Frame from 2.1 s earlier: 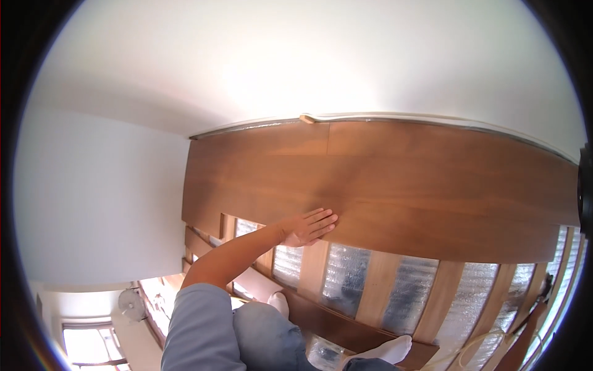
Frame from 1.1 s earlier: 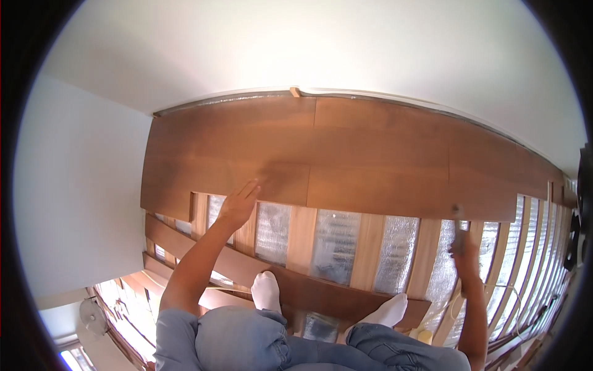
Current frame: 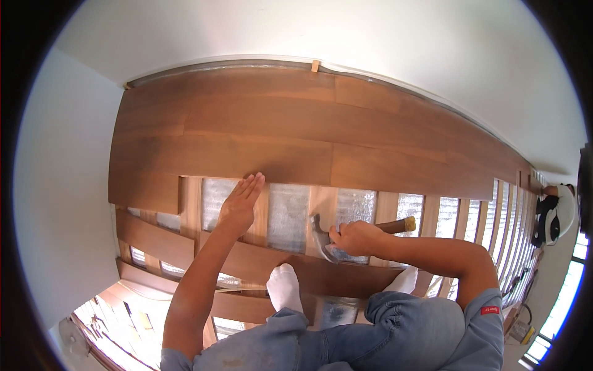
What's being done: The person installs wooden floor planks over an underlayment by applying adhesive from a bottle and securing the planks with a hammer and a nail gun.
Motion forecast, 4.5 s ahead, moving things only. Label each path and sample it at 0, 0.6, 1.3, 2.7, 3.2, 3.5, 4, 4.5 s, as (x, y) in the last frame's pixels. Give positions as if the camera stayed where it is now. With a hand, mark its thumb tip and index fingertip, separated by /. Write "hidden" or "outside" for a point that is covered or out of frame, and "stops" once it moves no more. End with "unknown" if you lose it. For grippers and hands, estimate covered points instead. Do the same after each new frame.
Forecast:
claw hammer with wooden handle: (357, 233) (358, 216) (379, 233) (492, 216) (490, 224) stops
left hand: (248, 202)/(261, 177) (248, 202)/(261, 178) (294, 196)/(305, 181) (384, 174)/(392, 160) (461, 183)/(467, 178) (462, 185)/(469, 179) (458, 186)/(460, 180) (456, 187)/(461, 179)
right hand: (334, 247)/(341, 233) (333, 226)/(342, 217) (365, 236)/(367, 226) (489, 212)/(491, 217) (478, 217)/(482, 215) (478, 217)/(483, 214) (476, 217)/(480, 215) (473, 215)/(478, 213)

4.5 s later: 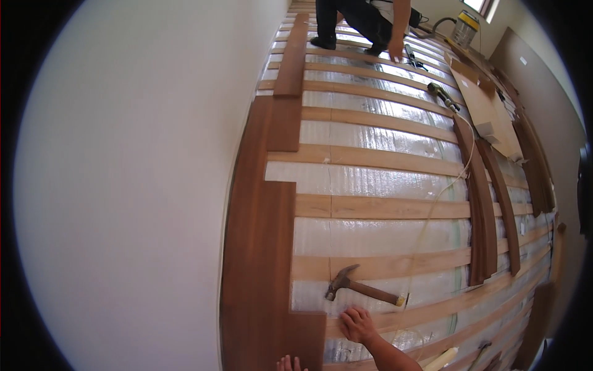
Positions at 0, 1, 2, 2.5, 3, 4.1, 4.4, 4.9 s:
silver pneumatic nail gun with hose: hidden outside outside outside outside (354, 338) (358, 341) (358, 346)
left hand: (307, 365)/(297, 353) (306, 316)/(301, 305) (294, 314)/(293, 304) (309, 289)/(304, 289) (313, 290)/(312, 291) stops
right hand: (344, 324)/(342, 315) (333, 324)/(336, 316) outside outside outside (337, 354)/(331, 348) (333, 357)/(328, 352) (329, 365)/(323, 357)

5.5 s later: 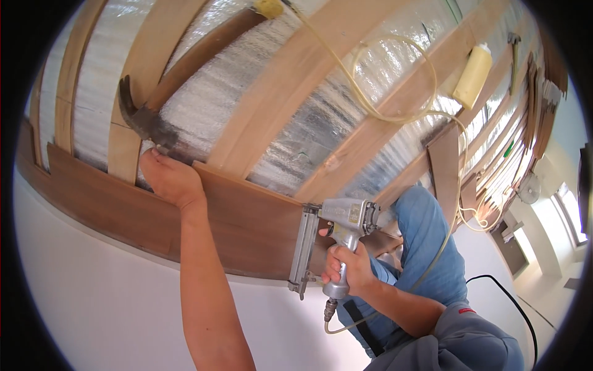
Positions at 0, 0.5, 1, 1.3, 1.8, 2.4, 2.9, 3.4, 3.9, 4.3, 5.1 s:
silver pneumatic nail gun with hose: (341, 234) (343, 234) (345, 233) (386, 238) (401, 239) (385, 237) (386, 237) (387, 238) (387, 239) (389, 238) (410, 240)
left hand: (156, 151)/(157, 149) (151, 152)/(152, 148) (148, 150)/(148, 147) (177, 157)/(167, 153) (313, 170)/(309, 158) (310, 170)/(311, 161) (310, 172)/(312, 161) (311, 172)/(313, 161) (309, 170)/(311, 159) (308, 169)/(308, 158) (296, 163)/(299, 152)
right hand: (334, 251)/(324, 233) (333, 252)/(324, 238) (337, 253)/(328, 237) (379, 257)/(368, 232) (398, 252)/(388, 237) (382, 250)/(371, 236) (383, 250)/(372, 238) (384, 250)/(373, 238) (383, 252)/(375, 244) (385, 252)/(377, 244) (408, 251)/(400, 241)

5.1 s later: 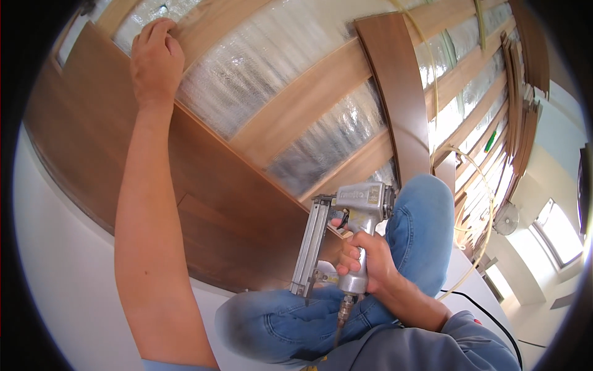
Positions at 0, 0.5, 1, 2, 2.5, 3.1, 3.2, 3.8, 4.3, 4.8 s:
silver pneumatic nail gun with hose: (355, 221) (347, 228) (348, 230) (396, 244) (382, 247) (375, 250) (375, 249) (419, 251) (545, 278) (497, 211)
left hand: (166, 34)/(174, 21) (160, 32)/(169, 19) (159, 33)/(168, 20) (158, 25)/(161, 13) (224, 77)/(218, 50) (223, 72)/(218, 48) (224, 71)/(219, 47) (219, 72)/(216, 53) (236, 119)/(227, 94) (219, 110)/(213, 87)
right hand: (351, 240)/(337, 224) (343, 247)/(328, 231) (343, 249)/(333, 239) (390, 255)/(383, 245) (380, 257)/(370, 248) (373, 261)/(363, 253) (373, 261)/(363, 254) (416, 264)/(411, 267) (540, 287)/(551, 271) (489, 224)/(507, 208)

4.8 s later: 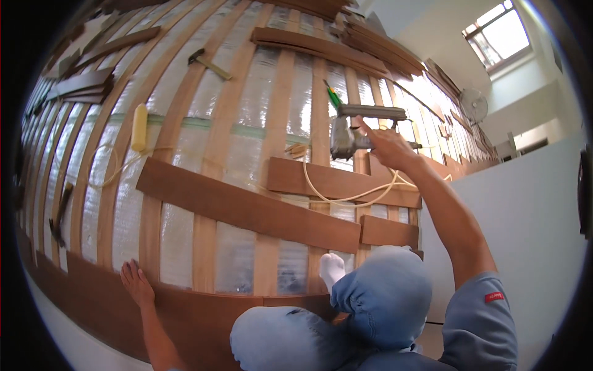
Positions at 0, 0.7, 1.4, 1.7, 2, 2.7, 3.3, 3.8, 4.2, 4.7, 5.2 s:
silver pneumatic nail gun with hose: (363, 133) (330, 145) (335, 145) stops
short brown floor plank: (389, 233) (389, 233) (389, 233) (393, 230) (388, 233) (388, 233) (388, 233) (393, 212) (387, 184) stops
left hand: (138, 270)/(131, 261) (208, 240)/(216, 205) (222, 228)/(243, 191) (216, 238)/(235, 198) (216, 252)/(233, 210) (215, 254)/(230, 215) (214, 250)/(228, 210) (216, 252)/(231, 211) (224, 248)/(244, 210) (253, 244)/(269, 206) (176, 221)/(166, 211)
right hand: (378, 148)/(362, 117) (342, 155)/(331, 135) (345, 159)/(344, 144) (372, 214)/(370, 204) (376, 234)/(374, 229) (365, 260)/(365, 251) (383, 247)/(380, 220) (389, 226)/(384, 198) (386, 193)/(376, 169) (370, 204)/(365, 186) (291, 209)/(283, 199)

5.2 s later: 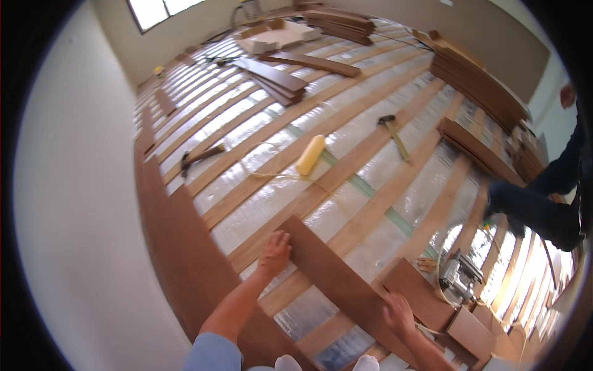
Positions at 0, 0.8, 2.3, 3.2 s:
long brown floor plank: hidden (488, 149) (496, 170) (399, 239)
left hand: (291, 248)/(290, 235) (295, 226)/(293, 214) (455, 173)/(471, 154) (265, 268)/(298, 217)
right hand: (385, 310)/(385, 297) (422, 205)/(430, 198) (412, 208)/(419, 202) (445, 269)/(430, 251)

